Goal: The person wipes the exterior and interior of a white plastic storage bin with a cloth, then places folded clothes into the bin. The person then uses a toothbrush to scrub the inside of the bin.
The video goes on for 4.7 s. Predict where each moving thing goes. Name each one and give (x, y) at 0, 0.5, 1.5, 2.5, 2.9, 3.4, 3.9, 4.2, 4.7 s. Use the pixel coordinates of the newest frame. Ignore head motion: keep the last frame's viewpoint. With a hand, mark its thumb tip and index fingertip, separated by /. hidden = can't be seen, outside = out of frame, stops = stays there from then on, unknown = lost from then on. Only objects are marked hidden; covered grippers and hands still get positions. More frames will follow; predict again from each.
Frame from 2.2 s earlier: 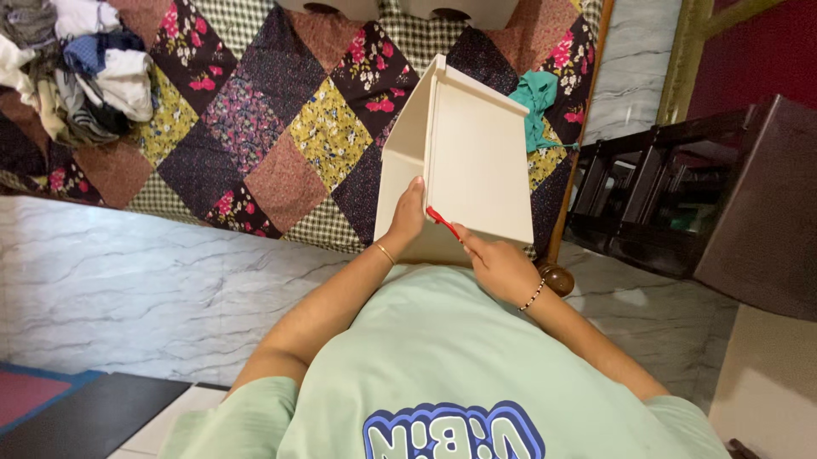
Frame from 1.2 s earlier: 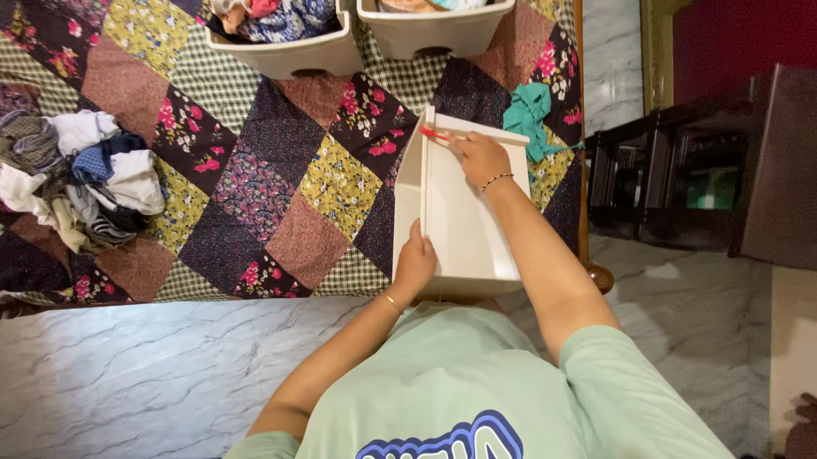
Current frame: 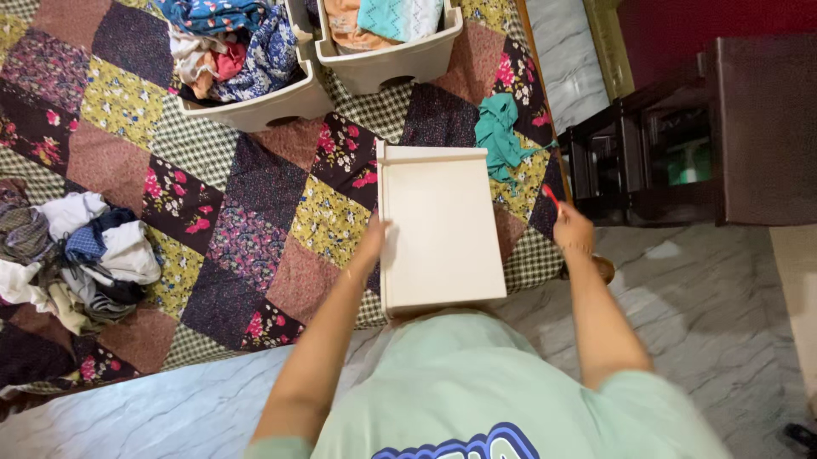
white plastic storage bin: (440, 232) (439, 229) (427, 218) (447, 194) (439, 193) (433, 208) (420, 212) (419, 216) (427, 229)
red toothbrush: (555, 203) (510, 220) (398, 223) (437, 178) (461, 139) (431, 223) (420, 272) (405, 304) (403, 307)
left hand: (390, 225)/(389, 225) (382, 148)/(390, 150) (371, 188)/(390, 190) (421, 242)/(431, 248) (408, 217)/(414, 218) (382, 196)/(360, 186) (378, 230)/(346, 195) (376, 241)/(354, 199) (378, 263)/(347, 218)
right hand: (557, 210)/(557, 199) (510, 248)/(517, 224) (421, 267)/(411, 229) (453, 205)/(446, 186) (483, 170)/(472, 153) (435, 255)/(449, 238) (439, 291)/(436, 286) (423, 316)/(410, 305) (418, 314)/(415, 308)

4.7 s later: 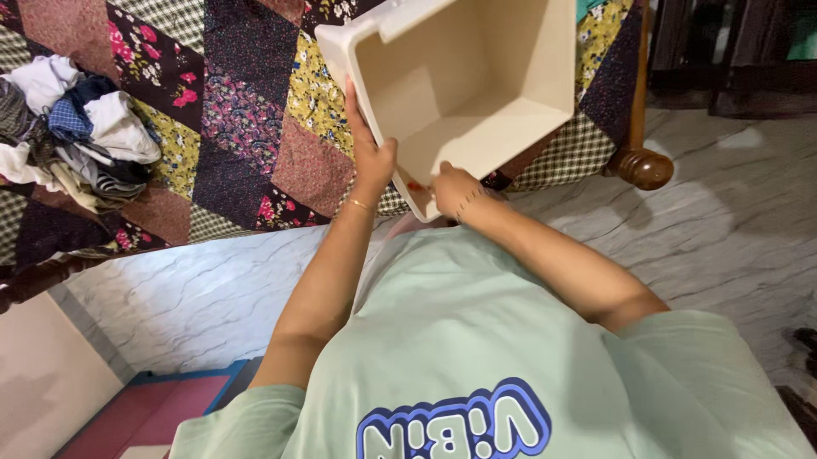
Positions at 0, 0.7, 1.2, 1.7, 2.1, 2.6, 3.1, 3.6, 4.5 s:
white plastic storage bin: (453, 92) (437, 104) (448, 108) (460, 113) (461, 105) (462, 97) (451, 91) (441, 94) (451, 102)
red toothbrush: (423, 187) (430, 208) (407, 175) (401, 115) (391, 89) (403, 82) (389, 83) (386, 90) (519, 48)
left hand: (390, 138)/(347, 78) (376, 166)/(325, 122) (395, 186)/(345, 154) (367, 156)/(349, 129) (397, 187)/(351, 133) (393, 200)/(368, 127) (390, 200)/(364, 126) (376, 185)/(355, 125) (397, 166)/(365, 124)
right hand: (439, 195)/(436, 188) (454, 220)/(451, 215) (408, 176)/(416, 173) (426, 117)/(419, 113) (416, 108)/(394, 85) (429, 96)/(407, 79) (417, 110)/(398, 86) (410, 107)/(396, 90) (515, 90)/(517, 62)

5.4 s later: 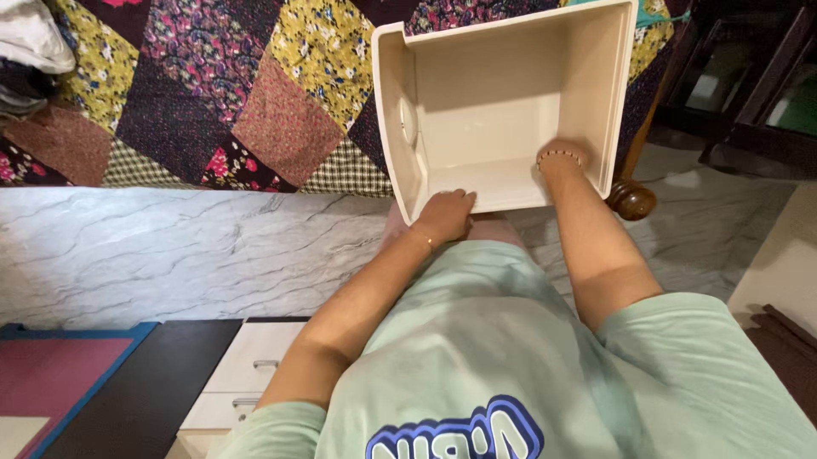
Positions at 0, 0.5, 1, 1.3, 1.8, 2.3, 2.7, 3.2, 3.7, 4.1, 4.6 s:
white plastic storage bin: (500, 112) (488, 94) (528, 89) (499, 96) (472, 81) (430, 80) (431, 71) (437, 126) (456, 135) (453, 142) (469, 128)
red toothbrush: (572, 84) (575, 96) (692, 146) (611, 138) (547, 85) (515, 49) (425, 132) (407, 179) (415, 153) (400, 169) (440, 128)
left hand: (468, 219)/(471, 198) (456, 194)/(463, 188) (446, 59)/(429, 64) (421, 59)/(400, 44) (441, 136)/(444, 105) (371, 174)/(351, 152) (336, 121)/(354, 134) (324, 130)/(352, 156) (349, 128)/(371, 150) (357, 131)/(379, 157) (372, 119)/(389, 147)
right hand: (548, 146)/(557, 134) (579, 147)/(587, 137) (667, 188)/(685, 165) (604, 179)/(621, 147) (525, 123)/(545, 92) (512, 91)/(518, 65) (446, 166)/(437, 138) (453, 202)/(419, 184) (454, 169)/(440, 156) (449, 192)/(423, 159) (464, 168)/(441, 137)

